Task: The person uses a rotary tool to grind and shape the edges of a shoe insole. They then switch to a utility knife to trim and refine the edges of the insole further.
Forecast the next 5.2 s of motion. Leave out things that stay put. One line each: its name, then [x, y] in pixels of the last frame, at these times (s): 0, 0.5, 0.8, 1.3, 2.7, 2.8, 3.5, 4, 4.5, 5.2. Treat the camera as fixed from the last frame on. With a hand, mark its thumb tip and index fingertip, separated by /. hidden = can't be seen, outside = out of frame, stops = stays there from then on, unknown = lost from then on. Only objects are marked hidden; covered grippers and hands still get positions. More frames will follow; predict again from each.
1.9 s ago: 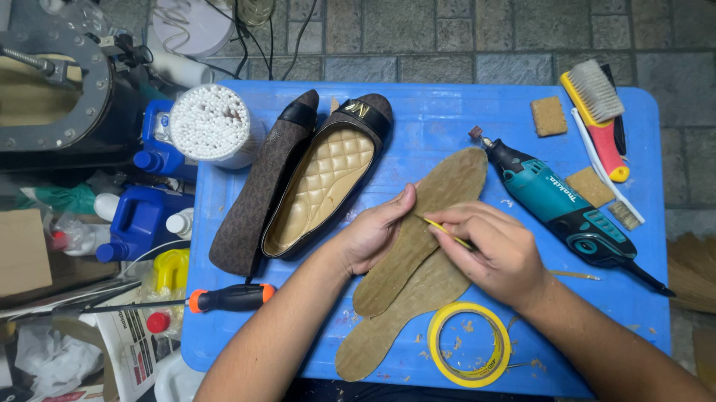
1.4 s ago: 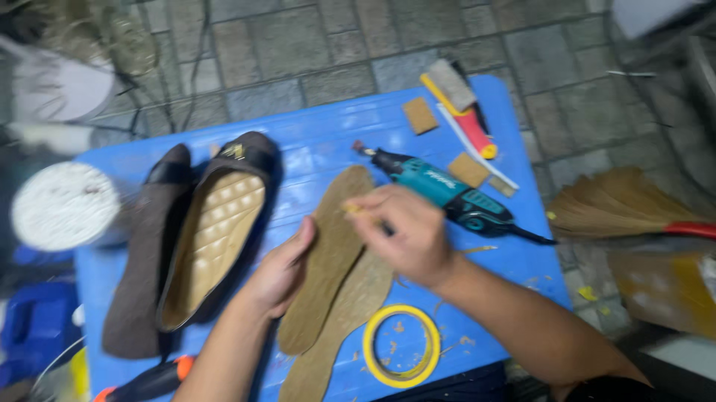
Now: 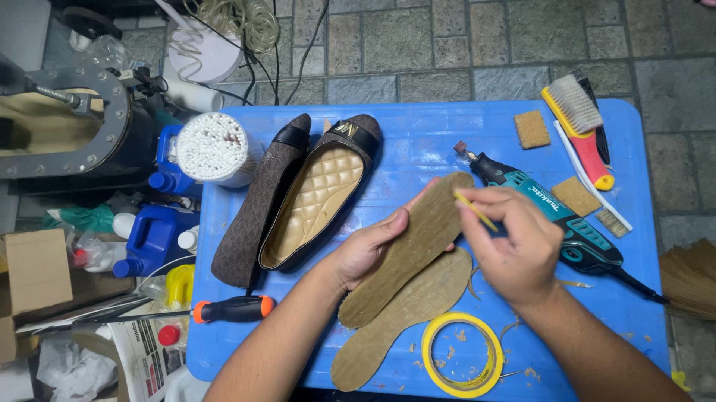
tan shoe insole: [411, 247] [411, 240] [414, 237] [405, 233] [393, 216] [392, 217] [399, 222] [408, 225] [412, 229] [410, 253]
yellow utility knife: [474, 210] [416, 260] [435, 237] [418, 254] [414, 273] [415, 271] [390, 310] [462, 219] [424, 262] [475, 216]
left hand: [405, 208]/[442, 186] [393, 200]/[430, 184] [392, 201]/[433, 196] [384, 186]/[442, 194] [351, 177]/[413, 171] [349, 177]/[411, 171] [340, 177]/[412, 164] [336, 180]/[422, 176] [336, 182]/[429, 186] [363, 192]/[448, 195]
right hand: [464, 204]/[479, 209] [414, 267]/[422, 258] [426, 253]/[436, 249] [419, 265]/[434, 265] [412, 284]/[426, 278] [412, 280]/[426, 276] [391, 319]/[408, 316] [450, 216]/[463, 218] [417, 265]/[434, 266] [464, 213]/[479, 214]

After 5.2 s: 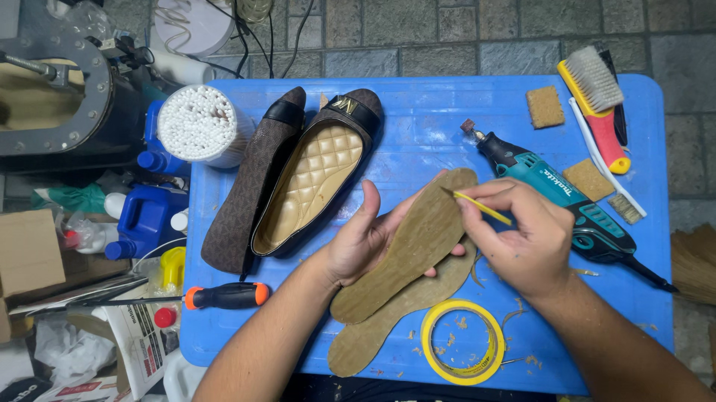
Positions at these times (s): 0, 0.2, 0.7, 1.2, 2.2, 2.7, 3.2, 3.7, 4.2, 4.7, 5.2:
tan shoe insole: [409, 246] [408, 252] [408, 253] [397, 240] [385, 203] [376, 188] [365, 188] [369, 188] [371, 188] [301, 179] [356, 189]
yellow utility knife: [479, 207] [485, 206] [488, 207] [453, 241] [394, 280] [388, 300] [410, 305] [408, 292] [407, 298] [422, 244] [462, 223]
left hand: [359, 181]/[450, 183] [367, 195]/[453, 187] [371, 209]/[453, 189] [339, 189]/[440, 185] [339, 158]/[410, 136] [321, 152]/[397, 125] [303, 151]/[376, 115] [311, 154]/[386, 118] [312, 154]/[389, 119] [258, 178]/[280, 118] [421, 217]/[428, 190]
right hand: [467, 203]/[483, 204] [470, 198]/[488, 202] [469, 198]/[487, 201] [451, 248]/[470, 250] [396, 287]/[408, 286] [393, 313]/[401, 306] [413, 314]/[428, 311] [412, 303]/[424, 299] [411, 308]/[427, 303] [432, 247]/[426, 247] [469, 227]/[467, 218]

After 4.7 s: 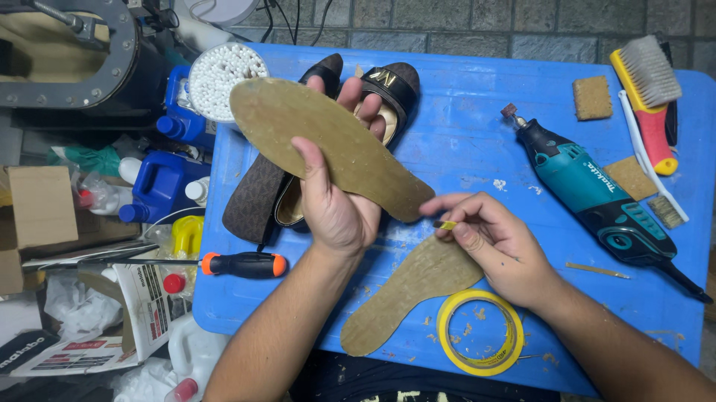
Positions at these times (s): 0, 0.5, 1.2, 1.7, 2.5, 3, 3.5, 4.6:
tan shoe insole: [331, 145] [386, 162] [358, 169] [361, 169] [360, 168] [364, 169] [365, 168] [365, 153]
yellow utility knife: [447, 226] [492, 206] [500, 213] [502, 213] [491, 210] [489, 211] [489, 213] [474, 221]
left hand: [290, 138]/[314, 79] [452, 196]/[461, 169] [427, 195]/[427, 170] [431, 197]/[432, 170] [429, 196]/[430, 170] [432, 200]/[437, 177] [436, 198]/[440, 176] [432, 193]/[443, 184]
right hand: [458, 229]/[452, 228] [500, 211]/[498, 202] [483, 225]/[491, 206] [488, 223]/[499, 204] [492, 218]/[505, 210] [492, 220]/[502, 210] [494, 220]/[504, 210] [484, 221]/[485, 213]

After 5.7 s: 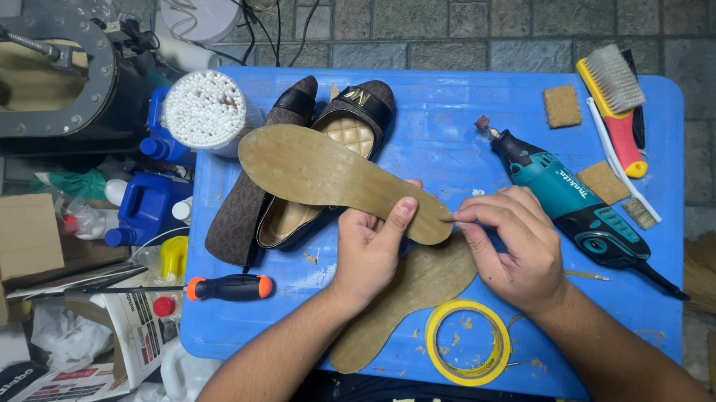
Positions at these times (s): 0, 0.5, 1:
yellow utility knife: [451, 219] [452, 228] [468, 224]
left hand: [409, 203]/[416, 188] [408, 205]/[416, 191] [420, 215]/[420, 193]
right hand: [462, 219]/[464, 213] [462, 226]/[464, 219] [474, 221]/[479, 215]

